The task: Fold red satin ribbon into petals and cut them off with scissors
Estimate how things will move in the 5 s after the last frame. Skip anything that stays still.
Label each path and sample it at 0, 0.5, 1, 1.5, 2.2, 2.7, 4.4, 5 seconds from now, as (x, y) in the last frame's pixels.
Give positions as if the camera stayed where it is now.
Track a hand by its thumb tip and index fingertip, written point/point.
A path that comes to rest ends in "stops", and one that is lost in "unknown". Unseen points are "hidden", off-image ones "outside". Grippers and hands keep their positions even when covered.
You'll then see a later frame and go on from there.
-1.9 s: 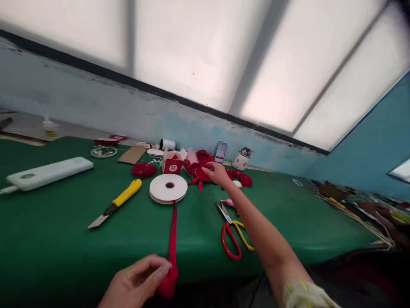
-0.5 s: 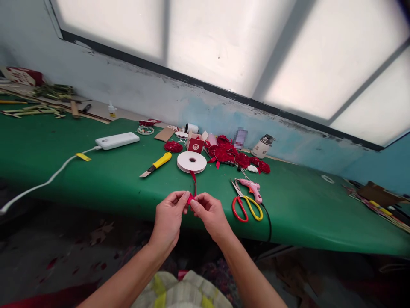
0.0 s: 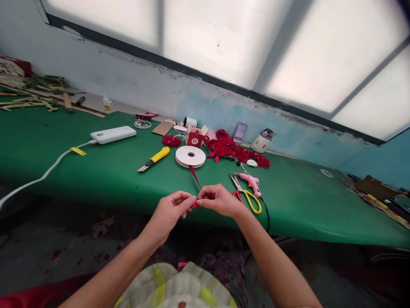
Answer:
red and yellow handled scissors: (244, 193) (244, 193) (244, 193) (244, 193) (244, 193) (244, 193) (243, 190) (226, 215)
red satin ribbon strand: (199, 185) (198, 193) (194, 189) (200, 188) (208, 192) (208, 194) (208, 196) (205, 189)
left hand: (195, 198)/(196, 202) (191, 198)/(190, 200) (185, 194)/(186, 198) (185, 192)/(186, 196) (191, 199)/(192, 202) (190, 200)/(190, 201) (186, 197)/(182, 197) (187, 186)/(183, 189)
right hand: (197, 203)/(199, 205) (203, 194)/(201, 196) (196, 189)/(197, 192) (208, 188)/(205, 196) (192, 194)/(191, 199) (192, 197)/(191, 200) (239, 198)/(237, 199) unknown

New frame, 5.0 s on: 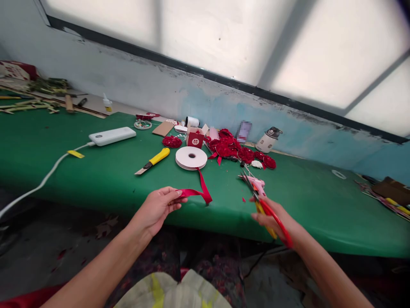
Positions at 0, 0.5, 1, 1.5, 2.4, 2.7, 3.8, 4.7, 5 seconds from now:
red and yellow handled scissors: (229, 227) (207, 257) (199, 245) (197, 246) (198, 246) (200, 245) (210, 243) (236, 196) (236, 196)
red satin ribbon strand: (205, 195) (212, 205) (207, 203) (205, 204) (204, 203) (203, 203) (199, 199) stops
folded red ribbon petals: hidden hidden hidden hidden hidden hidden (183, 207) (192, 222) (193, 231)
left hand: (185, 192)/(181, 195) (192, 204)/(188, 209) (190, 205)/(187, 209) (188, 205)/(186, 209) (187, 204)/(185, 209) (187, 204)/(185, 209) (184, 205)/(182, 208) (191, 222)/(188, 219) (193, 230)/(190, 230)

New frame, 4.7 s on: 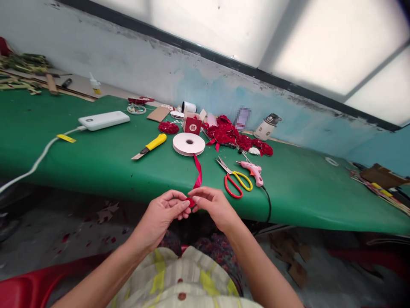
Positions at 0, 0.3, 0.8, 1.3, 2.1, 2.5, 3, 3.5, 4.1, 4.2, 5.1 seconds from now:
red satin ribbon strand: (199, 175) (199, 175) (199, 175) (197, 185) (191, 185) (180, 202) (174, 181) (177, 205) (180, 208) (184, 207) (185, 226)
folded red ribbon petals: (191, 203) (192, 210) (189, 211) (175, 211) (166, 211) (175, 217) (168, 220) (161, 222) (176, 219) (177, 219) (169, 224)
left hand: (190, 202)/(187, 200) (192, 209)/(189, 210) (190, 208)/(188, 216) (178, 208)/(178, 210) (171, 209)/(170, 210) (179, 213)/(183, 213) (174, 224)/(180, 228) (164, 219)/(166, 217) (182, 210)/(184, 209) (184, 211)/(182, 211) (174, 223)/(172, 221)
right hand: (193, 199)/(188, 197) (191, 212)/(188, 203) (187, 210)/(189, 204) (190, 213)/(190, 210) (183, 218)/(183, 217) (192, 248)/(187, 254) (181, 179)/(183, 178) (181, 195)/(180, 187) (195, 236)/(188, 237) (199, 232)/(193, 231) (186, 244)/(188, 245)

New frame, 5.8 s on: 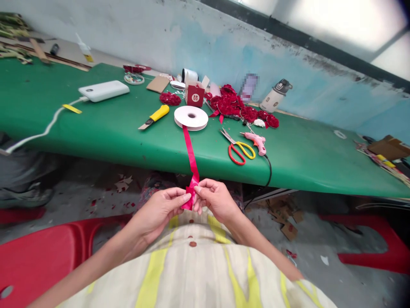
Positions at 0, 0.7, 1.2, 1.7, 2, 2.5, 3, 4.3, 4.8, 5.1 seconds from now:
red and yellow handled scissors: (237, 148) (237, 148) (237, 148) (237, 148) (237, 148) (237, 148) (233, 147) (213, 201) stops
folded red ribbon petals: (189, 198) (186, 202) (184, 201) (184, 201) (183, 202) (184, 201) (174, 194) (170, 198) stops
left hand: (193, 196)/(192, 201) (192, 195)/(189, 200) (189, 194)/(186, 197) (189, 194)/(188, 205) (190, 192)/(190, 200) (191, 193)/(192, 196) (180, 183)/(182, 187) (180, 187)/(181, 192) (178, 187)/(181, 195) (178, 189)/(180, 196)
right hand: (196, 188)/(197, 192) (196, 190)/(194, 196) (187, 203)/(189, 207) (187, 204)/(188, 208) (185, 205)/(187, 209) (185, 204)/(188, 208) (236, 156)/(236, 153) (208, 213)/(202, 210) stops

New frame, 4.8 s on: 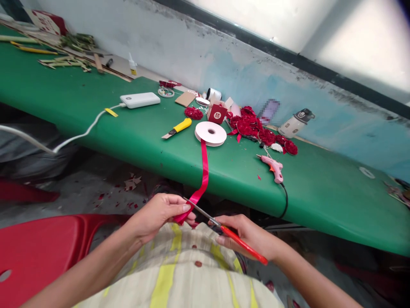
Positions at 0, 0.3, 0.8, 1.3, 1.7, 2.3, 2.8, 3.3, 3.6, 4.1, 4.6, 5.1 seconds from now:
red and yellow handled scissors: (225, 231) (225, 231) (227, 230) (268, 175) (259, 172) (262, 174) stops
red satin ribbon strand: (205, 180) (205, 180) (242, 158) (242, 158) (242, 158) (240, 151) (221, 168) (219, 170) (216, 171) stops
folded red ribbon petals: (181, 216) (181, 217) (183, 216) (186, 209) (188, 210) (187, 208) (198, 194) (204, 194) (207, 198) (204, 199) (204, 205) (201, 205)
left hand: (193, 205)/(194, 213) (193, 206)/(193, 214) (194, 206)/(192, 215) (192, 201)/(192, 205) (194, 203)/(195, 208) (192, 202)/(193, 206) (202, 188)/(203, 190) (209, 187)/(211, 188) (212, 191)/(213, 194) (208, 191)/(209, 193) (207, 197)/(208, 198) (204, 196)/(206, 197)
right hand: (219, 245)/(213, 238) (220, 245)/(212, 234) (222, 243)/(216, 235) (263, 174)/(266, 170) (259, 171)/(261, 167) (251, 170)/(248, 170) (223, 181)/(222, 179) (212, 192)/(211, 184) (214, 195)/(213, 187) (212, 202)/(211, 203) (210, 202)/(209, 198) (207, 205)/(206, 198)

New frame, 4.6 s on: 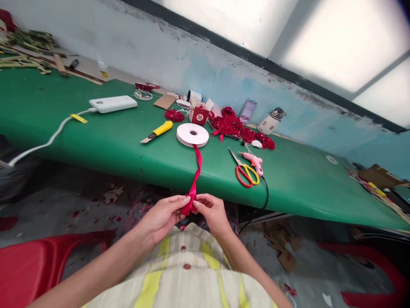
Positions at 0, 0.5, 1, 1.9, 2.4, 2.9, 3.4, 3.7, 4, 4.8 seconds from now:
left hand: (191, 199)/(192, 199) (188, 198)/(190, 198) (189, 199)/(188, 202) (189, 200)/(186, 204) (188, 199)/(183, 203) (187, 199)/(184, 204) (187, 199)/(183, 204) (187, 198)/(181, 203) (186, 197)/(181, 204) (188, 204)/(191, 211)
right hand: (193, 203)/(193, 199) (190, 207)/(190, 200) (190, 207)/(190, 201) (190, 206)/(192, 207) (193, 200)/(190, 208) (188, 202)/(187, 210) (189, 202)/(186, 211) (182, 205)/(183, 209) (183, 207)/(181, 210) (186, 207)/(182, 209)

